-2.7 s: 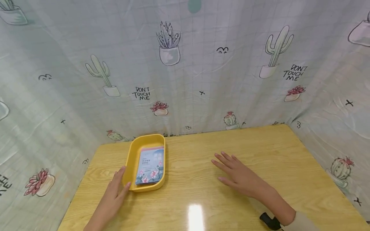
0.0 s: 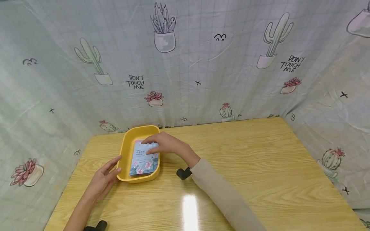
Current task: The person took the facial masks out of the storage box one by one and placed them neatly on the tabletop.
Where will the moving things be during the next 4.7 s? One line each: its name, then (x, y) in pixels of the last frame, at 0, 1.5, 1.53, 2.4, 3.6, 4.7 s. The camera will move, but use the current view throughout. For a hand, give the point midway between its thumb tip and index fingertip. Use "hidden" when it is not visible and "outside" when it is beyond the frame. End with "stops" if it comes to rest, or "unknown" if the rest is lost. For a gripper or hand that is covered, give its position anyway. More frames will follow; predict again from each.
blue floral facial mask packet: (145, 158) (145, 158) (144, 158) (141, 156) (136, 155) (135, 156)
right hand: (142, 150) (142, 148) (142, 148) (138, 144) (135, 141) (144, 149)

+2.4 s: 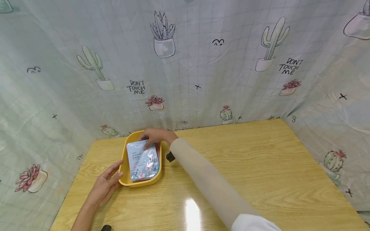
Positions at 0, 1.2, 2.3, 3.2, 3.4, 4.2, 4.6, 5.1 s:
blue floral facial mask packet: (143, 160) (137, 159) (137, 160) (164, 137) (170, 135) (185, 136) (184, 139) (182, 144)
right hand: (139, 148) (137, 145) (145, 152) (173, 133) (177, 131) (189, 133) (188, 136) (184, 140)

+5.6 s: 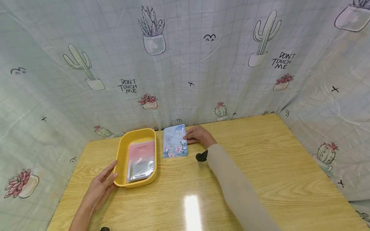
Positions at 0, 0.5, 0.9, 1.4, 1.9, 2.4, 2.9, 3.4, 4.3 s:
right hand: (182, 137) (183, 136) (186, 133) (180, 130) (169, 135) (154, 137) (144, 134) (137, 138) (134, 148)

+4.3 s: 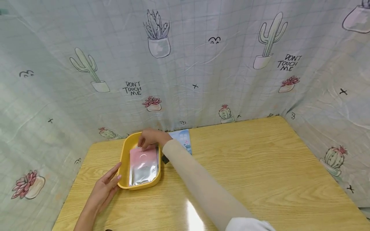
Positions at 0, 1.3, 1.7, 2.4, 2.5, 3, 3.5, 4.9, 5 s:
pink and silver facial mask packet: (143, 166) (141, 164) (137, 162) (136, 160) (136, 161) (137, 159) (137, 149) (183, 133) (185, 132)
right hand: (138, 149) (139, 151) (132, 144) (130, 146) (131, 147) (138, 152) (142, 143) (191, 130) (192, 129)

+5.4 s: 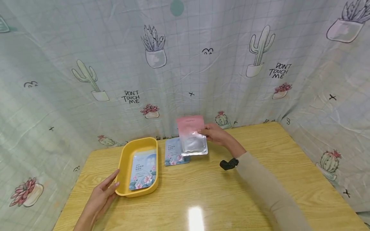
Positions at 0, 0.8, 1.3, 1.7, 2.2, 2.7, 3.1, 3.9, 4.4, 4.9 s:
pink and silver facial mask packet: (193, 135) (204, 136) (207, 137) (205, 141) (202, 145) (203, 144) (203, 144) (201, 144) stops
right hand: (198, 133) (208, 133) (211, 134) (208, 139) (207, 143) (209, 143) (210, 142) (210, 141) (211, 140) (202, 135)

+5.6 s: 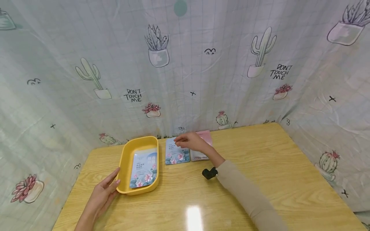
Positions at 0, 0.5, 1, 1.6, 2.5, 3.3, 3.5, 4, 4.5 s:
blue floral facial mask packet: (143, 169) (143, 169) (143, 169) (143, 169) (142, 170) (139, 172) (136, 170) stops
right hand: (174, 143) (157, 144) (143, 146) (139, 147) (139, 156) (135, 160) (136, 156) (135, 164) (137, 165)

